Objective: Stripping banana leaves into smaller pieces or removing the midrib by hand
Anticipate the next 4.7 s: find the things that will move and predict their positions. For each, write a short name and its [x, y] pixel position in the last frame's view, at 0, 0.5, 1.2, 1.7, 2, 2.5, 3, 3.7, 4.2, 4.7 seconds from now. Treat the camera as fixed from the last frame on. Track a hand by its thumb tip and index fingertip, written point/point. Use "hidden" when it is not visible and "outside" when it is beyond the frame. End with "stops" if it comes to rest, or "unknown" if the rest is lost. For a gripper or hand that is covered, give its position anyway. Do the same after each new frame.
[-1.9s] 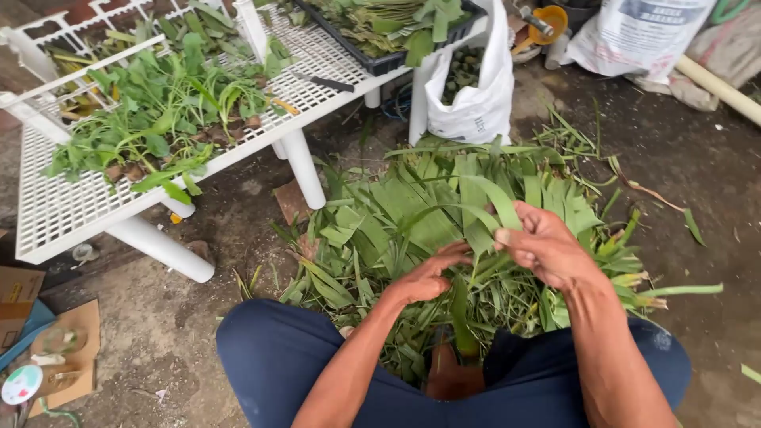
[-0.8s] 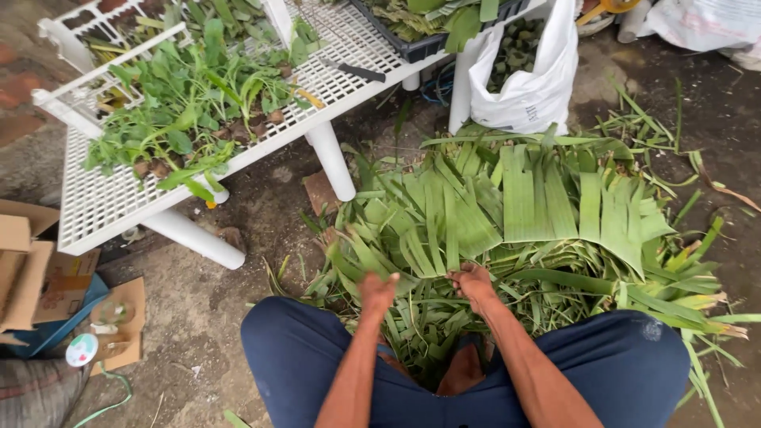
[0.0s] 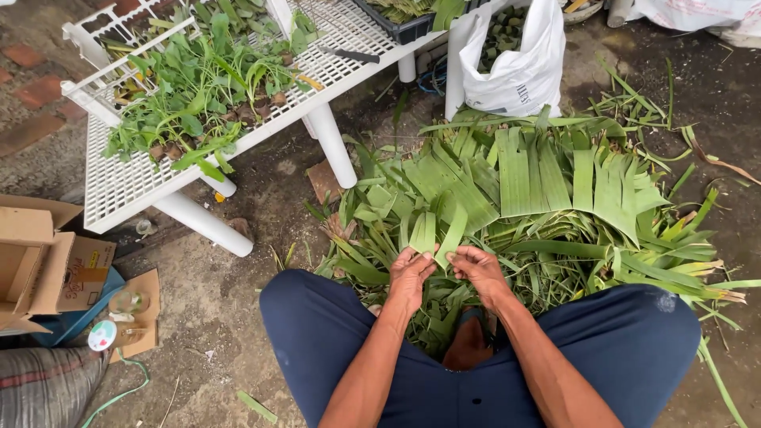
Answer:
torn banana leaf section with thin rib: [428, 238] [431, 241] [433, 239] [431, 239] [431, 238] [431, 238] [433, 236] [414, 230] [426, 241] [424, 240]
bunch of banana leaf strips: hidden hidden hidden hidden hidden hidden hidden hidden [453, 234] [508, 224]
left hand: [430, 257]/[424, 246] [432, 268]/[423, 254] [433, 265]/[425, 258] [431, 264]/[423, 256] [431, 263]/[422, 254] [431, 263]/[421, 254] [436, 257]/[426, 246] [422, 249]/[412, 239] [424, 257]/[425, 264] [432, 262]/[425, 273]
right hand: [449, 259]/[451, 253] [450, 247]/[451, 242] [455, 245]/[453, 243] [446, 260]/[445, 256] [446, 261]/[443, 256] [443, 261]/[443, 258] [446, 258]/[445, 254] [542, 215]/[525, 215] [444, 246]/[449, 246] [507, 223]/[510, 225]

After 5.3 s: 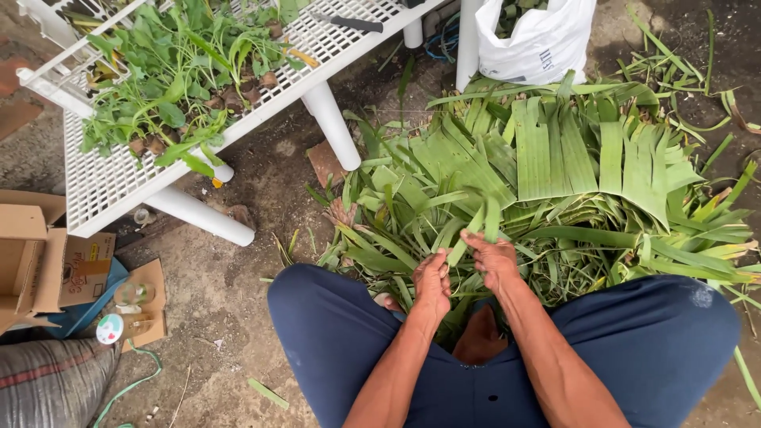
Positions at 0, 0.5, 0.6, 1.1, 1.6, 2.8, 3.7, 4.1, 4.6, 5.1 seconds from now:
bunch of banana leaf strips: [485, 218] [487, 216] [483, 213] [552, 197] [487, 225] [475, 225] [487, 225] [540, 211] [501, 219] [487, 218]
left hand: [445, 246]/[445, 259] [446, 251]/[443, 252] [451, 254]/[449, 255] [436, 258]/[429, 264] [456, 263]/[454, 266] [444, 255]/[442, 261] [446, 260]/[444, 267] [448, 260]/[444, 266] [455, 259]/[450, 259] [439, 253]/[445, 254]
right hand: [461, 232]/[474, 237] [480, 239]/[472, 240] [475, 238]/[469, 235] [541, 211]/[533, 206] [472, 241]/[475, 252] [458, 252]/[461, 248] [457, 243]/[464, 256] [515, 214]/[524, 220] [478, 237]/[474, 238] [455, 231]/[471, 237]

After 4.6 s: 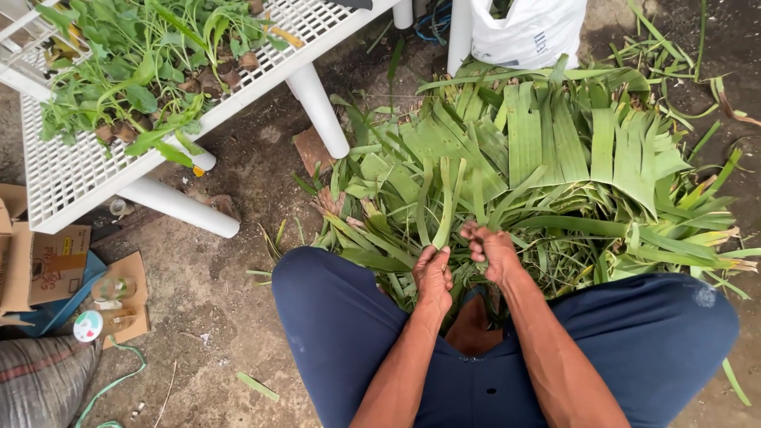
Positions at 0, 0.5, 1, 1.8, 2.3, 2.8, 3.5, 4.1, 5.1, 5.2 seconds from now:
torn banana leaf section with thin rib: [436, 224] [429, 224] [421, 220] [419, 225] [430, 231] [438, 232] [442, 228] [444, 229] [444, 217] [447, 205]
bunch of banana leaf strips: [495, 209] [480, 209] [511, 202] [467, 205] [471, 200] [497, 179] [547, 213] [508, 200] [472, 210] [486, 204]
left hand: [448, 250]/[443, 250] [432, 244]/[437, 245] [441, 243]/[439, 245] [427, 253]/[428, 249] [432, 257]/[430, 252] [439, 247]/[436, 248] [436, 252]/[431, 257] [437, 252]/[432, 259] [449, 198]/[438, 194] [452, 201]/[444, 195]
right hand: [471, 228]/[467, 228] [448, 221]/[464, 227] [504, 207]/[498, 211] [442, 223]/[444, 233] [443, 224]/[447, 220] [472, 176]/[473, 181] [534, 215]/[518, 219] [479, 221]/[476, 231] [447, 246]/[453, 242] [460, 226]/[464, 234]

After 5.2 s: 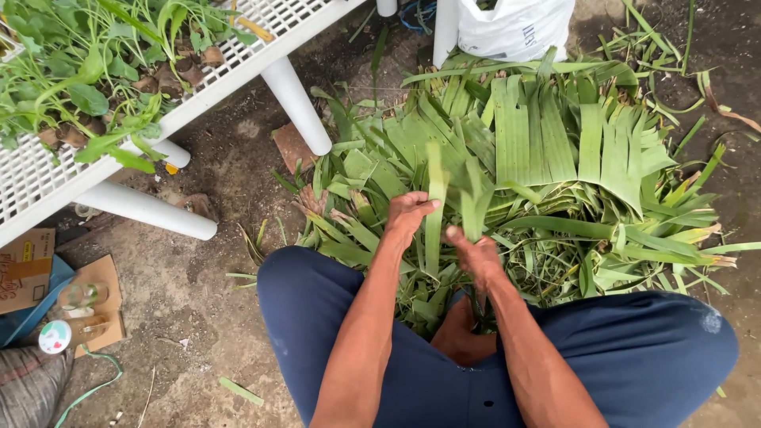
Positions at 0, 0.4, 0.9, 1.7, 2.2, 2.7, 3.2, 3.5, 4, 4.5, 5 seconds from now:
torn banana leaf section with thin rib: [434, 208] [439, 215] [445, 212] [435, 181] [409, 227] [433, 239] [399, 231] [398, 223] [392, 231] [428, 232] [407, 233]
bunch of banana leaf strips: [474, 208] [480, 203] [483, 201] [490, 189] [498, 174] [484, 205] [489, 202] [484, 203] [507, 193] [491, 208] [478, 206]
left hand: [440, 204]/[431, 197] [446, 213]/[435, 204] [444, 228]/[442, 220] [444, 190]/[440, 182] [394, 222]/[414, 230] [442, 223]/[451, 236] [440, 232]/[430, 236] [424, 225]/[430, 229] [409, 232]/[410, 240] [450, 244]/[436, 250] [427, 233]/[432, 248]
right hand: [448, 231]/[452, 239] [449, 223]/[452, 222] [461, 223]/[461, 229] [474, 217]/[478, 210] [466, 207]/[470, 208] [461, 225]/[471, 224] [463, 219]/[472, 222] [456, 221]/[465, 223] [490, 209]/[495, 214] [481, 218]/[457, 226] [455, 220]/[458, 221]

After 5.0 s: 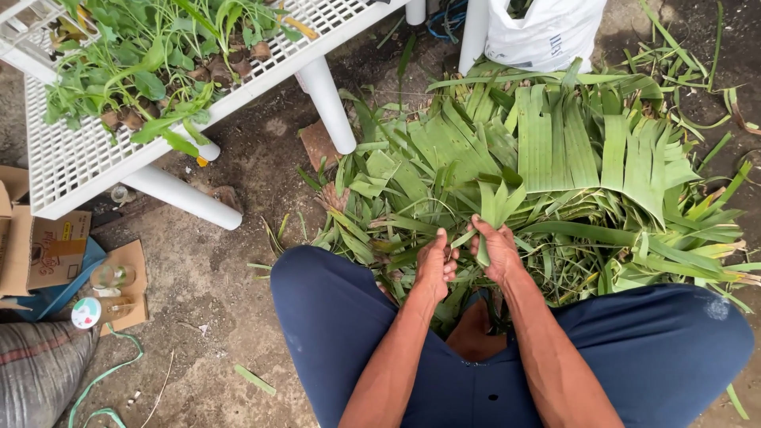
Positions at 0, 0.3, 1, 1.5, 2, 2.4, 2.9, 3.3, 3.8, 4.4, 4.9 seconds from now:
torn banana leaf section with thin rib: [426, 228] [415, 222] [409, 207] [445, 232] [433, 214] [429, 215] [419, 212] [417, 209] [425, 211] stops
bunch of banana leaf strips: [496, 207] [489, 205] [502, 194] [509, 197] [485, 206] [487, 201] [472, 210] [463, 209] [501, 204] [492, 200] [505, 201]
left hand: [445, 229]/[450, 245] [428, 227]/[430, 234] [435, 236]/[434, 229] [454, 240]/[463, 242] [428, 226]/[426, 239] [422, 226]/[451, 256] [418, 226]/[411, 231] [430, 229]/[421, 228] [432, 233]/[424, 228] [443, 235]/[434, 231] [437, 235]/[428, 231]
right hand: [472, 220]/[475, 222] [467, 226]/[464, 228] [482, 212]/[481, 220] [477, 220]/[483, 226] [455, 229]/[460, 232] [459, 220]/[462, 225] [447, 227]/[452, 233] [443, 238]/[447, 239] [474, 218]/[474, 221] [469, 217]/[472, 223] [479, 224]/[483, 230]

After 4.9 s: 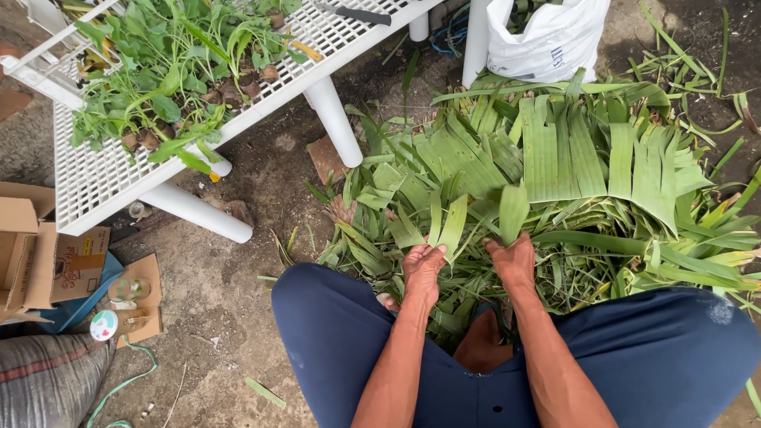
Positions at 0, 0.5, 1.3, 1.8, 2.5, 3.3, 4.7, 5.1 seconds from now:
bunch of banana leaf strips: [512, 210] [499, 206] [490, 212] [507, 205] [542, 198] [491, 209] stops
right hand: [487, 234]/[491, 240] [466, 233]/[472, 234] [466, 243]/[470, 244] [480, 223]/[480, 224] [508, 223]/[507, 226] [465, 248]/[471, 247] stops

